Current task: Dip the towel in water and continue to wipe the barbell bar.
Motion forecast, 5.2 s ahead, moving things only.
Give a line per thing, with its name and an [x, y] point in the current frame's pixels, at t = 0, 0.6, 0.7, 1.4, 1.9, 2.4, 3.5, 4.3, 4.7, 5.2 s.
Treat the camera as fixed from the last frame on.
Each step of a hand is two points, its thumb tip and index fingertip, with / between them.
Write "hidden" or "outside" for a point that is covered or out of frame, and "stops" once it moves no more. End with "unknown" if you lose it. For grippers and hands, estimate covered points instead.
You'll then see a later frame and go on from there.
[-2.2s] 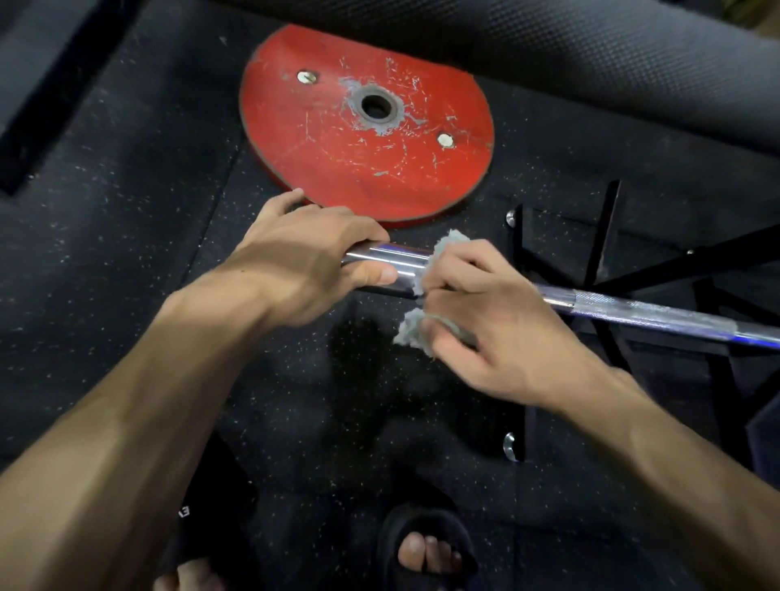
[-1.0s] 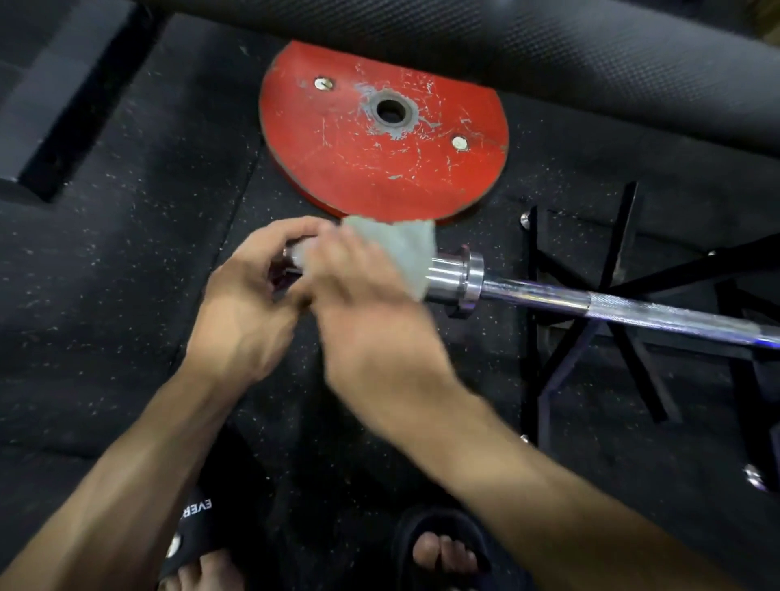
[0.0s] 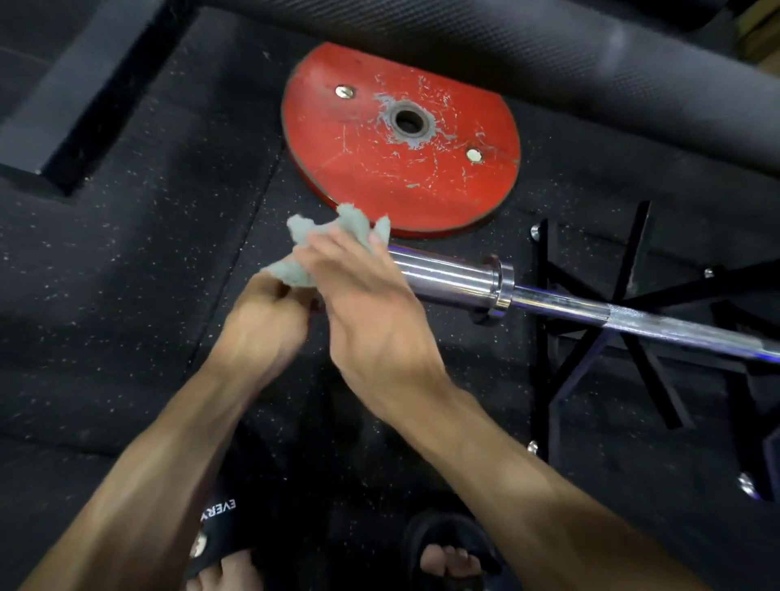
small pale green towel: [324, 239] [490, 261] [467, 290] [425, 260] [535, 352] [459, 369] [546, 307] [571, 316] [673, 334] [718, 337]
left hand: [314, 285]/[339, 282] [350, 238]/[351, 234] [352, 233]/[355, 248] [340, 208]/[357, 278] [352, 236]/[351, 240] [344, 236]/[342, 237] [511, 263]/[488, 264] [505, 247]/[464, 297] [513, 272]/[496, 243] [632, 347]/[641, 321]
right hand: [351, 295]/[315, 257] [506, 271]/[484, 244] [480, 312]/[456, 274] [437, 311]/[409, 233] [554, 366]/[552, 312] [493, 394]/[465, 357] [568, 341]/[560, 292] [595, 343]/[597, 280] [688, 367]/[682, 295] [726, 389]/[698, 330]

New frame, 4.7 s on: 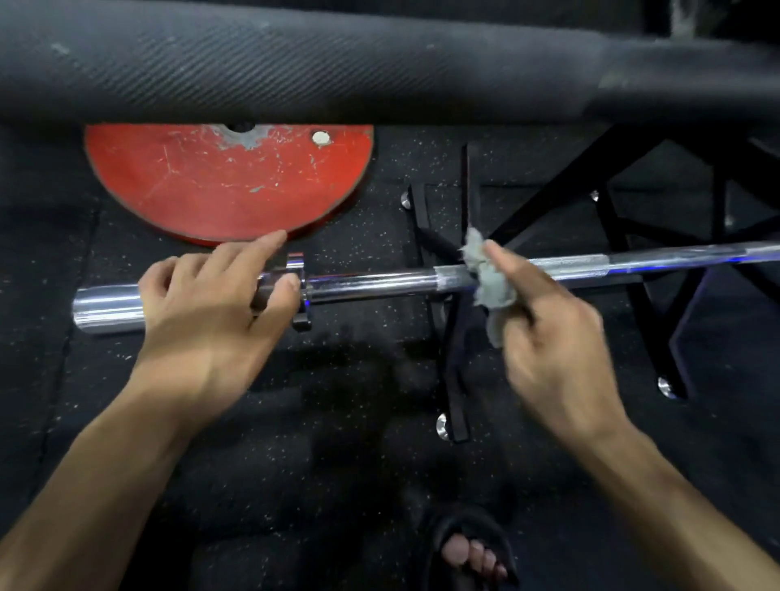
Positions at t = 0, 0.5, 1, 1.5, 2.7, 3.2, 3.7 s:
small pale green towel: [490, 283] [561, 265] [683, 244] [778, 241] [620, 258] [628, 232] [642, 242]
left hand: [287, 272]/[289, 238] [443, 312]/[462, 276] [572, 298]/[570, 263] [581, 301]/[572, 258] [577, 295]/[564, 248] stops
right hand: [514, 311]/[485, 240] [577, 317]/[545, 262] [637, 270]/[629, 240] [716, 239]/[685, 245] [659, 278]/[638, 224] [625, 276]/[610, 257] [670, 246]/[653, 242]

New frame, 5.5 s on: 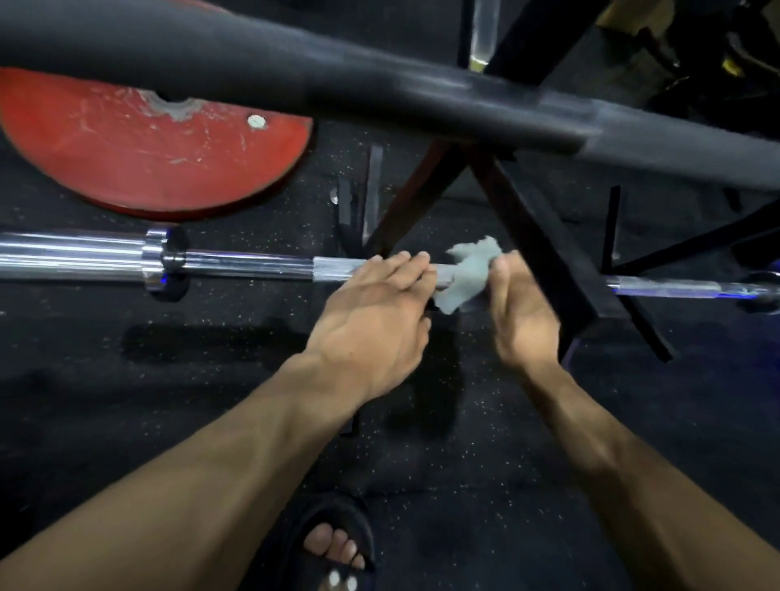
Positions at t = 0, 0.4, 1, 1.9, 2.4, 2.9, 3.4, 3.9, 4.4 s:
small pale green towel: [468, 273] [408, 256] hidden hidden hidden outside hidden hidden outside
left hand: [430, 305]/[436, 254] [340, 328]/[345, 257] unknown
right hand: [497, 269]/[488, 280] [391, 265]/[397, 255] [322, 330]/[189, 408] unknown

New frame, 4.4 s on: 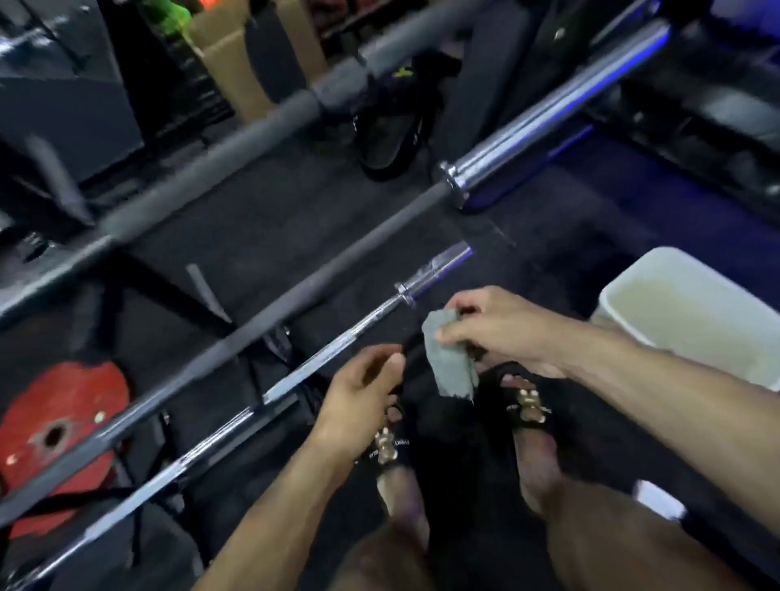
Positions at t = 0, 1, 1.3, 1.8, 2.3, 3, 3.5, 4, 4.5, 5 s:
small pale green towel: [448, 353] [397, 298] [371, 317] [381, 309] [406, 279] [409, 287] [447, 287] [396, 291] [392, 289] [417, 241]
left hand: [400, 355]/[406, 352] [388, 302]/[389, 289] [366, 326]/[365, 309] [375, 309]/[373, 301] [398, 275]/[404, 272] [412, 307]/[413, 292] [378, 291]/[383, 285] [398, 301]/[400, 299] [401, 307]/[398, 309] [400, 301]/[396, 292]
right hand: [438, 337]/[437, 332] [429, 346]/[417, 347] [429, 345]/[417, 347] [437, 344]/[426, 344] [430, 282]/[428, 282] [427, 288]/[413, 306] [448, 275]/[444, 275] [402, 296]/[401, 278] [400, 297]/[395, 284] [420, 235]/[422, 242]

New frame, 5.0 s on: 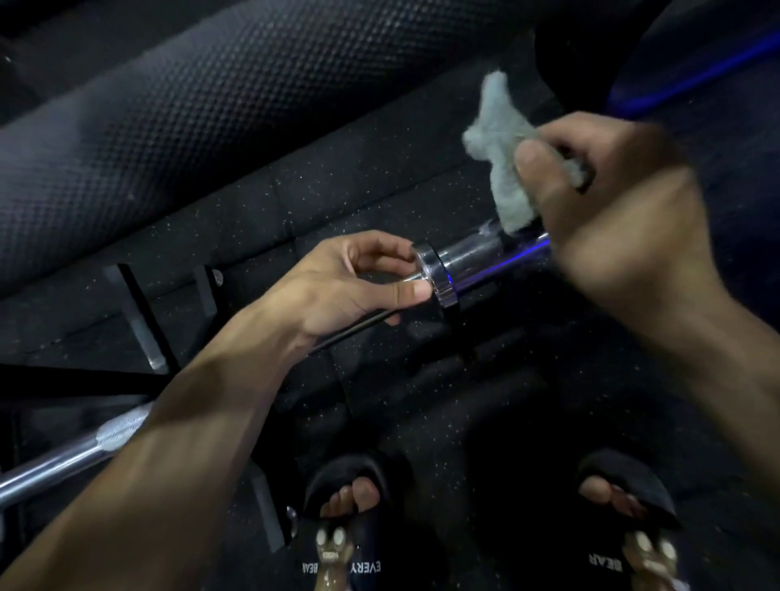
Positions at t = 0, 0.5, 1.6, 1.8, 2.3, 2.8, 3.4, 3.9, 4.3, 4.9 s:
small pale green towel: [509, 152] [391, 262] [395, 232] [397, 233] [487, 196] [408, 169] [416, 263] [446, 268] [467, 247] [422, 289]
left hand: [423, 299]/[418, 268] [403, 312]/[403, 302] [446, 303]/[422, 314] [439, 295]/[413, 303] [431, 301]/[415, 241] [414, 241]/[444, 224] [425, 271]/[430, 286] [428, 282]/[419, 267] [427, 274]/[435, 292] [423, 291]/[425, 279]
right hand: [528, 133]/[518, 158] [399, 229]/[405, 233] [419, 235]/[427, 259] [416, 234]/[424, 266] [502, 167]/[522, 224] [416, 166]/[400, 176] [416, 248]/[406, 263] [408, 235]/[425, 253] [472, 230]/[474, 229] [414, 257]/[438, 264]

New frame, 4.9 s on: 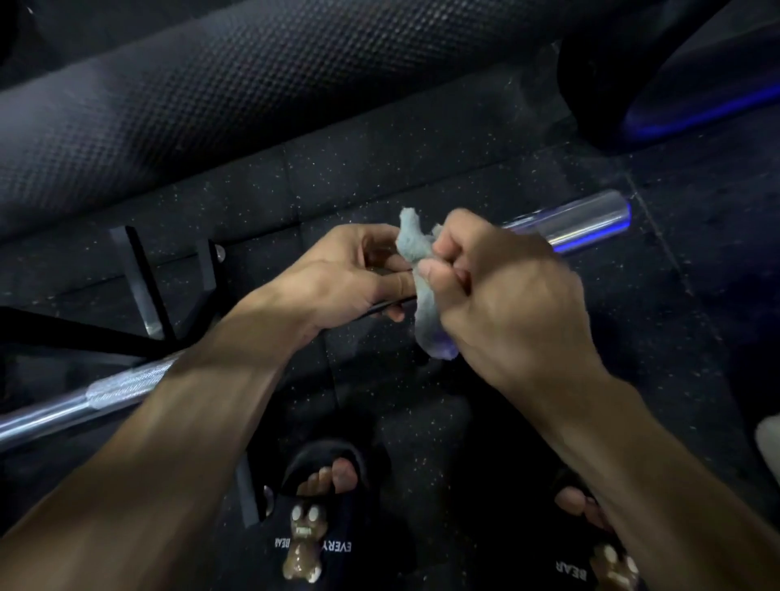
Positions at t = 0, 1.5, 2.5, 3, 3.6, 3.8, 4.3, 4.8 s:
small pale green towel: [424, 280] [521, 194] [433, 211] [509, 259] [465, 252] [552, 211] [525, 226] [584, 207]
left hand: [424, 284]/[427, 273] [425, 289]/[425, 264] [425, 284]/[434, 265] [424, 274]/[438, 256] [424, 275]/[440, 253] [425, 276]/[433, 247] [424, 279]/[422, 250] [430, 273]/[433, 241]
right hand: [420, 249]/[442, 258] [526, 157]/[529, 166] [435, 166]/[433, 173] [526, 214]/[516, 212] [477, 219]/[488, 237] [563, 151]/[569, 175] [546, 169]/[557, 207] [621, 160]/[607, 186]

